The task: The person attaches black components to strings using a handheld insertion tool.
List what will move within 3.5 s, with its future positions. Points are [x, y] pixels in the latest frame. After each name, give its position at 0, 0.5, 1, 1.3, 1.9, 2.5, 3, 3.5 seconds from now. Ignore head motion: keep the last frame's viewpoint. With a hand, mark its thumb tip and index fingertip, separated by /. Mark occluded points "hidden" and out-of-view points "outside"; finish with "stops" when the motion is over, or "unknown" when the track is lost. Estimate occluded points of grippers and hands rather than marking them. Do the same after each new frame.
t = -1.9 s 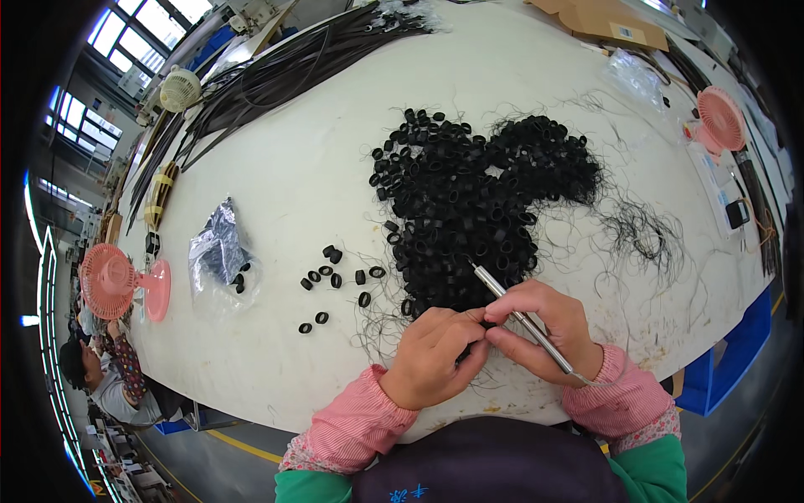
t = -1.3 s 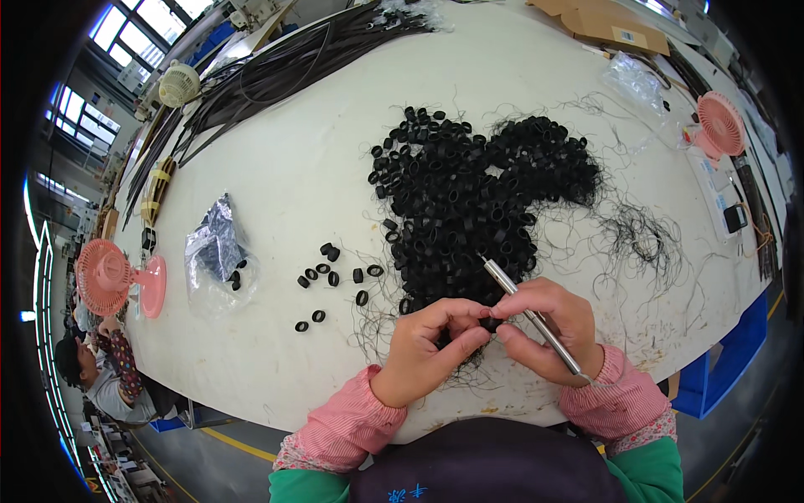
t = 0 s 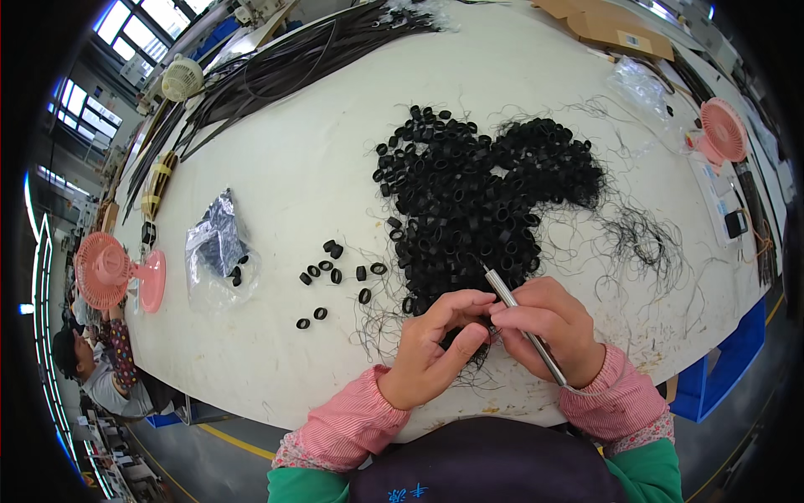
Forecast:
silver metal pen-shaped tool: [525, 326] [522, 330] [531, 322] [531, 323] [530, 326] [532, 320] [527, 321] [562, 293]
left hand: [482, 328]/[487, 293] [486, 329]/[487, 306] [479, 322]/[483, 313] [481, 327]/[482, 309] [501, 346]/[498, 305] [479, 330]/[482, 318] [472, 318]/[475, 309] [471, 319]/[473, 312]
right hand: [507, 325]/[503, 314] [506, 330]/[500, 318] [506, 330]/[506, 314] [506, 328]/[509, 313] [506, 329]/[507, 318] [508, 329]/[508, 312] [505, 329]/[504, 310] [563, 290]/[532, 300]

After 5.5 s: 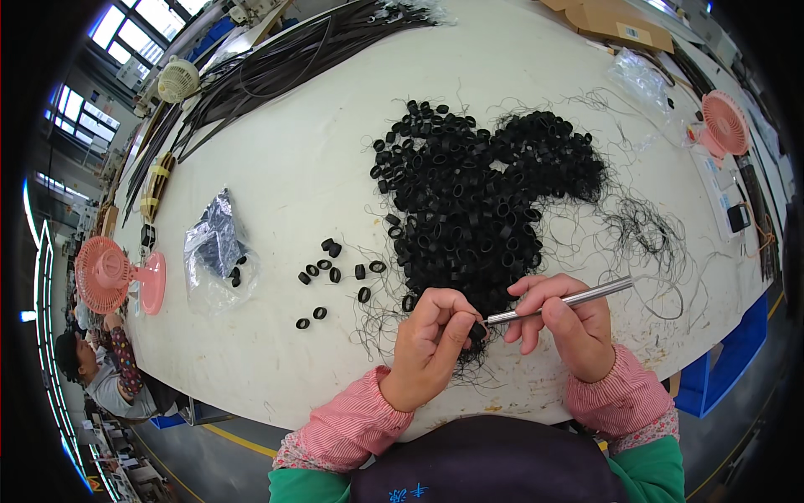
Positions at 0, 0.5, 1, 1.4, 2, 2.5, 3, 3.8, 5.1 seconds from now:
silver metal pen-shaped tool: [559, 302] [560, 303] [537, 312] [529, 324] [536, 307] [577, 299] [578, 299] [534, 309] [559, 342]
small black loop: [477, 331] [477, 330] [494, 321] [488, 318] [493, 315] [481, 308] [485, 310] [492, 314] hidden
left hand: [469, 314]/[468, 307] [470, 314]/[469, 305] [473, 314]/[473, 295] [493, 334]/[490, 318] [491, 329]/[484, 311] [477, 317]/[474, 311] unknown
right hand: [552, 306]/[524, 308] [538, 318]/[523, 302] [511, 327]/[514, 304] [506, 323]/[509, 313] [506, 328]/[511, 291] [569, 298]/[544, 302] [568, 299]/[544, 304] [505, 329]/[510, 296] [530, 341]/[522, 333]

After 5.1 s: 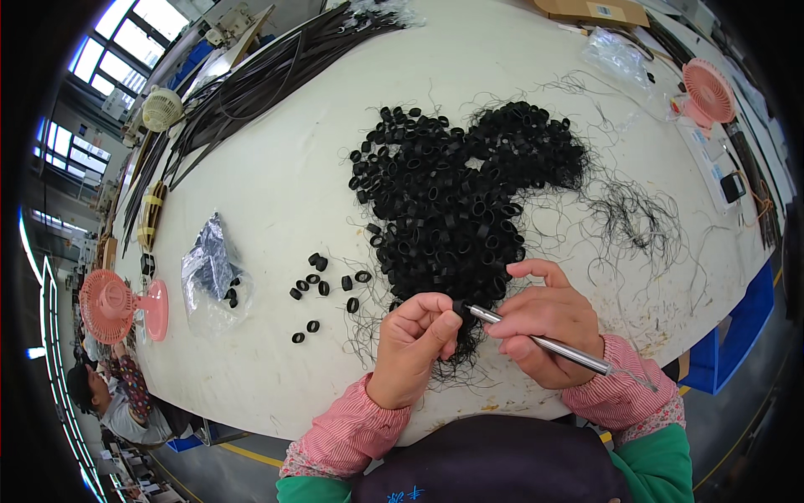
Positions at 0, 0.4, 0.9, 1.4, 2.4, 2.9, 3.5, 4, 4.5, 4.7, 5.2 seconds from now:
silver metal pen-shaped tool: [540, 340] [536, 311] [521, 298] [517, 305] [515, 307] [554, 302] [543, 324] [516, 309] [507, 320] [514, 310] [522, 301]
small black loop: hidden [461, 308] [485, 300] [480, 315] [480, 324] [458, 309] [461, 311] [481, 322] [469, 328] [423, 310] [325, 265]
right hand: [510, 341]/[502, 333] [503, 325]/[500, 304] [502, 309]/[496, 282] [495, 320]/[490, 294] [492, 328]/[489, 298] [536, 309]/[520, 292] [513, 331]/[503, 325] [492, 330]/[490, 301] [485, 337]/[482, 317] [493, 324]/[488, 303] [505, 306]/[497, 293]

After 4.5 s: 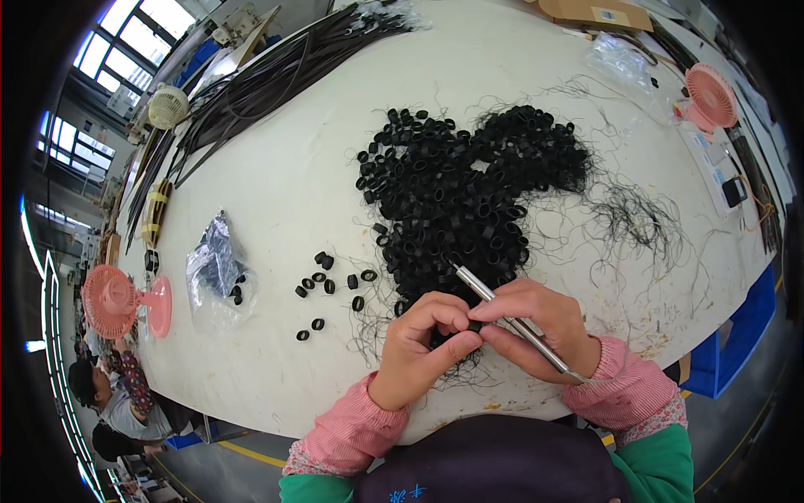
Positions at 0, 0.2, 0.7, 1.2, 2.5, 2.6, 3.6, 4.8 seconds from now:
silver metal pen-shaped tool: [511, 318] [519, 309] [526, 300] [528, 307] [522, 315] [520, 316] [550, 302] [516, 319]
small black loop: [475, 326] [431, 306] [335, 261] stops
small black loop: hidden hidden hidden [460, 317] [489, 314] [488, 315] [473, 327] [475, 329]
left hand: [475, 340]/[468, 325] [412, 298]/[400, 294] [437, 311]/[440, 296] [462, 327]/[463, 309] [462, 326]/[455, 281] [473, 335]/[465, 286] [460, 319]/[462, 312] [461, 320]/[464, 310]
right hand: [490, 335]/[487, 314] [498, 322]/[494, 301] [510, 305]/[502, 291] [508, 316]/[503, 297] [504, 320]/[500, 304] [502, 321]/[497, 308] [533, 314]/[512, 301] [494, 330]/[493, 307]

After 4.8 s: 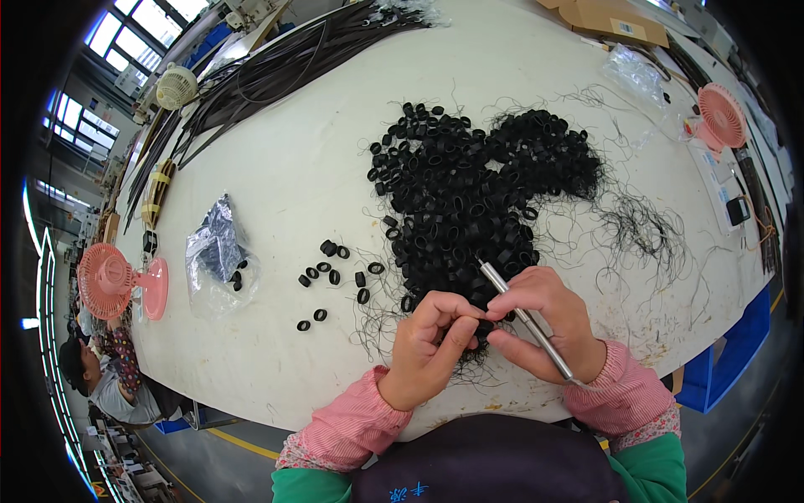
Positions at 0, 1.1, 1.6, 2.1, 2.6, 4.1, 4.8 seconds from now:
silver metal pen-shaped tool: [526, 319] [561, 308] [515, 328] [541, 298] [536, 307] [557, 327] [540, 304]
small black loop: [484, 328] hidden [482, 330] [492, 311] [479, 314] hidden [480, 311]
right hand: [503, 329]/[505, 307] [541, 314]/[517, 318] [496, 335]/[495, 312] [509, 321]/[515, 280] [513, 318]/[507, 287] [525, 330]/[516, 325] [517, 315]/[516, 291]

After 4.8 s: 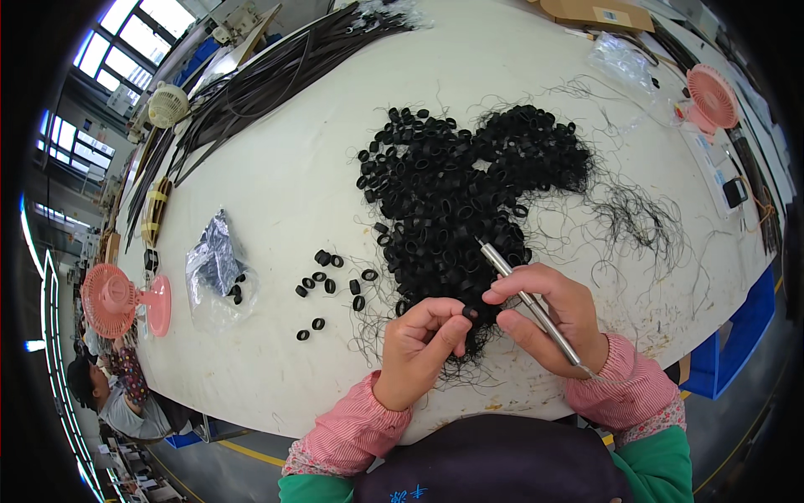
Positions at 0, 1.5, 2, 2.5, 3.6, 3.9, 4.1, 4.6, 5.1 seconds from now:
silver metal pen-shaped tool: [530, 303] [537, 299] [522, 314] [529, 317] [523, 333] [525, 326] [522, 328] [556, 301] [553, 299]
small black loop: hidden [457, 310] [478, 319] [486, 320] [483, 327] [484, 325] [480, 327] [473, 327] [475, 331]
left hand: [463, 321]/[468, 310] [462, 322]/[456, 305] [477, 342]/[467, 330] [471, 328]/[467, 302] [485, 342]/[483, 304] [476, 332]/[478, 317] [470, 327]/[476, 318] [458, 319]/[461, 312] [460, 321]/[461, 314]
right hand: [508, 316]/[505, 292] [515, 301]/[510, 286] [496, 330]/[493, 303] [504, 323]/[501, 305] [498, 332]/[502, 329] [496, 327]/[496, 318] [494, 331]/[496, 321] [540, 308]/[518, 302] [541, 302]/[515, 314]

